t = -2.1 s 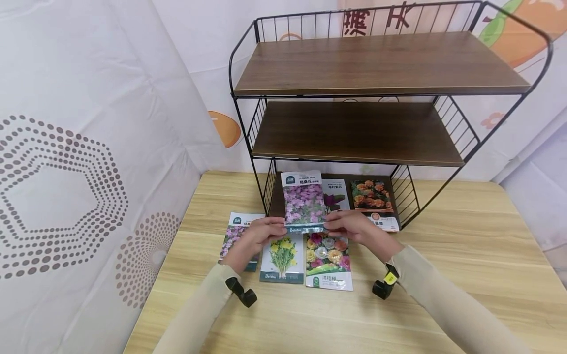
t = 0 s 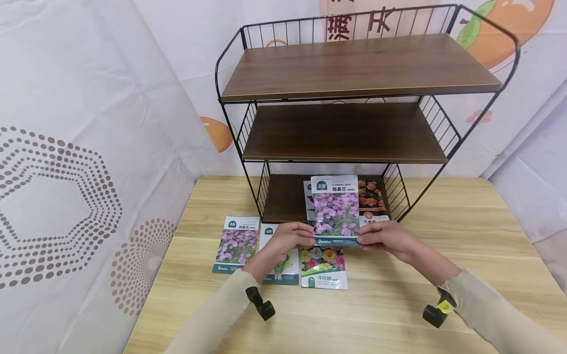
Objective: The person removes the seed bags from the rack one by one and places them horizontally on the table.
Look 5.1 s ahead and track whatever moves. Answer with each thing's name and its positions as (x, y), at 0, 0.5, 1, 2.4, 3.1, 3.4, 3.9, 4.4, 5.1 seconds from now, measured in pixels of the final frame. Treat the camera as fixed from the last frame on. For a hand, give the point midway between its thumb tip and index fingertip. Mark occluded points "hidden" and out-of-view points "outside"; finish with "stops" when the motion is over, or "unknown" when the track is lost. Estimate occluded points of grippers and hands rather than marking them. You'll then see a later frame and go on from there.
pink-purple flower seed bag: (336, 210) (342, 212) (349, 214) (367, 231) (369, 245) (369, 250) (369, 259) stops
left hand: (320, 237) (326, 239) (332, 241) (354, 258) (355, 273) (355, 278) (354, 286) stops
right hand: (362, 239) (368, 242) (375, 244) (395, 257) (399, 272) (400, 278) (400, 286) stops

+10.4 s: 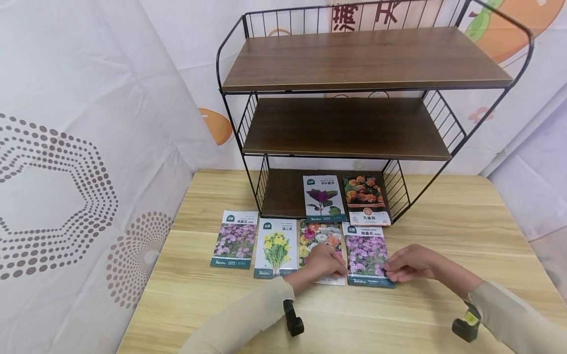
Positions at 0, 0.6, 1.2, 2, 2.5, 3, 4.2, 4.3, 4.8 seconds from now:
left hand: (353, 273) (344, 250) (324, 221) (312, 214) stops
right hand: (392, 271) (372, 239) (357, 211) (357, 206) (355, 207) (354, 208) (350, 211) stops

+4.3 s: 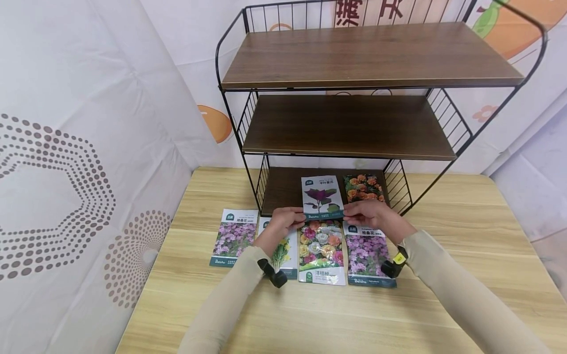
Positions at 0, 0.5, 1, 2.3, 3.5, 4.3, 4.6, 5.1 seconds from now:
purple perilla leaf seed bag: (322, 198) (323, 196) (324, 193) (326, 192) (335, 198) (350, 212) (355, 220) (363, 235)
left hand: (310, 215) (310, 214) (312, 214) (313, 215) (323, 222) (339, 239) (344, 246) (350, 259)
right hand: (351, 211) (352, 212) (352, 213) (354, 214) (366, 219) (383, 238) (389, 247) (397, 264)

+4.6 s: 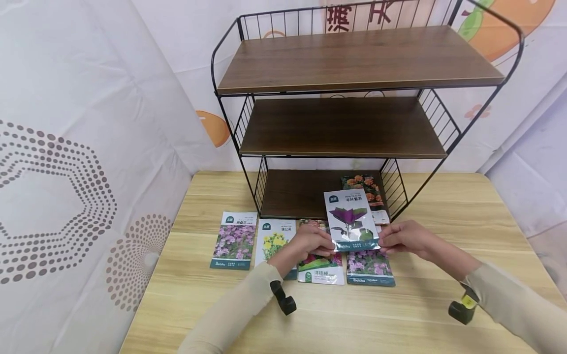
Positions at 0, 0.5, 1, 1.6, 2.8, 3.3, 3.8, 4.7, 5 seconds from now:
purple perilla leaf seed bag: (351, 219) (359, 234) (368, 243) (380, 252) (406, 260) (410, 261) (414, 257) stops
left hand: (341, 245) (347, 258) (355, 268) (368, 280) (395, 290) (399, 291) (401, 285) stops
right hand: (385, 245) (393, 262) (405, 273) (420, 285) unknown

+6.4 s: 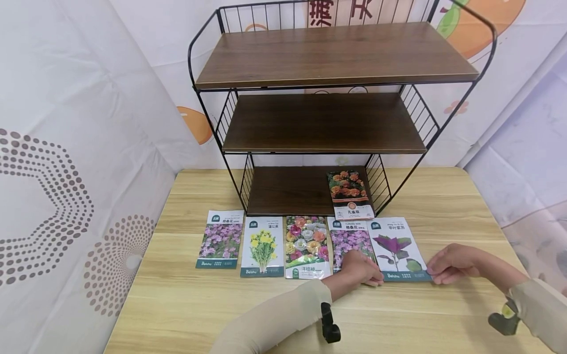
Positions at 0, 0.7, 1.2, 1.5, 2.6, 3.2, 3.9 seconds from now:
left hand: (390, 278) (390, 277) (390, 278) (389, 277) (372, 249) (351, 226) (340, 219)
right hand: (438, 275) (438, 276) (437, 274) (434, 272) (396, 230) (386, 219) (384, 218)

